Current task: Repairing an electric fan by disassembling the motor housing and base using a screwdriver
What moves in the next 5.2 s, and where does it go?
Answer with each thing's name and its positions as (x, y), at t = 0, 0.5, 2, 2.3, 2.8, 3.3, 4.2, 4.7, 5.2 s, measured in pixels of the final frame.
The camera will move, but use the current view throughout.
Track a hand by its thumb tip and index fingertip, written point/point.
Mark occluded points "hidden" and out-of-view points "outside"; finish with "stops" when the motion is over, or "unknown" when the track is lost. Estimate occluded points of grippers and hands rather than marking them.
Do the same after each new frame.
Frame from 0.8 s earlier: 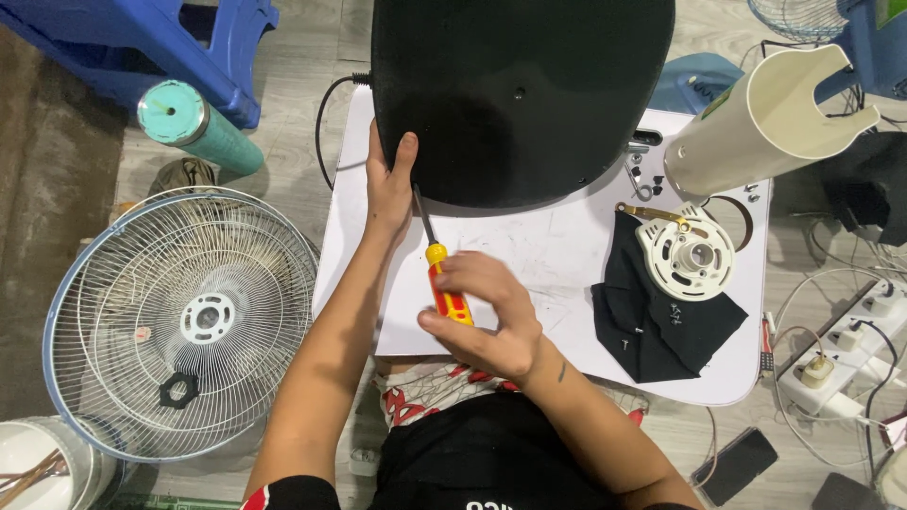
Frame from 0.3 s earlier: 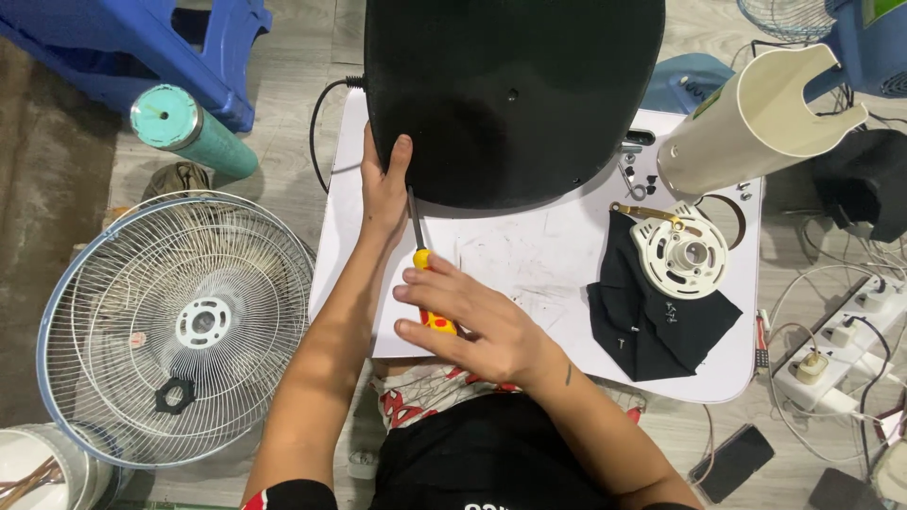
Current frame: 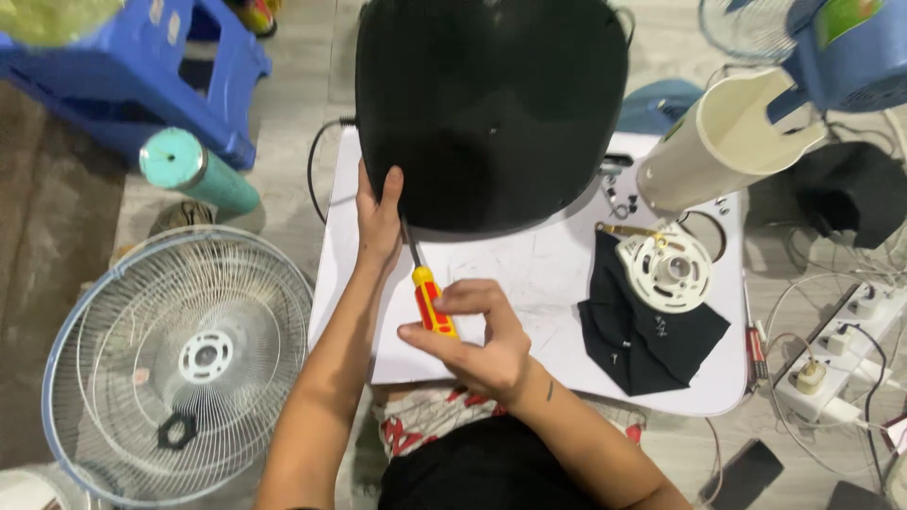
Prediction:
right hand: (409, 329)/(403, 328) (404, 338)/(395, 338) (400, 372)/(404, 355) (390, 354)/(397, 347) (395, 342)/(390, 334) (406, 344)/(402, 321) (407, 344)/(410, 344) stops

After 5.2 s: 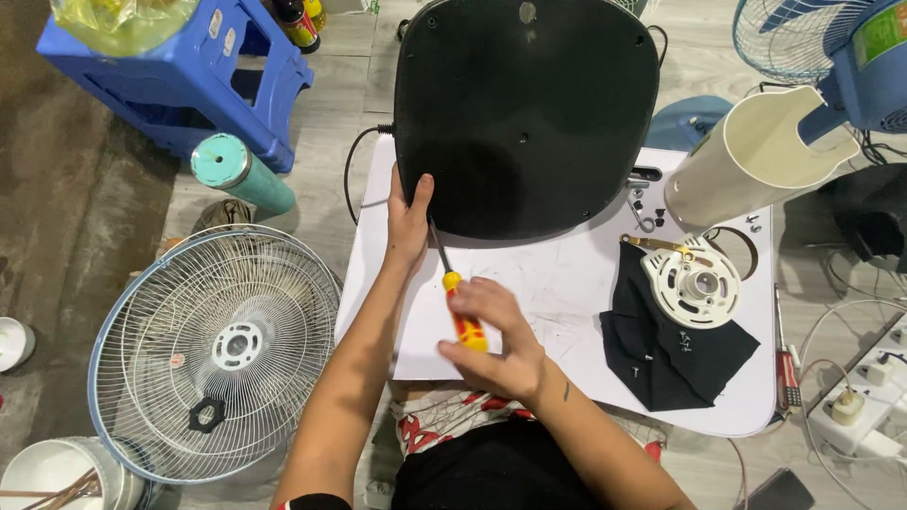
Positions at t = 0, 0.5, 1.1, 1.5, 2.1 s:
yellow and red screwdriver: (455, 289) (458, 295) (783, 133) (738, 97) (688, 90)
black fan base: (524, 115) (525, 113) (507, 112) (500, 118) (496, 116)
left hand: (427, 176)/(417, 149) (424, 176)/(415, 147) (411, 174)/(406, 150) (402, 168)/(398, 145) (396, 163)/(390, 145)
right hand: (432, 334)/(439, 339) (447, 350)/(449, 302) (799, 150)/outside (746, 107)/(823, 100) (758, 69)/(771, 25)

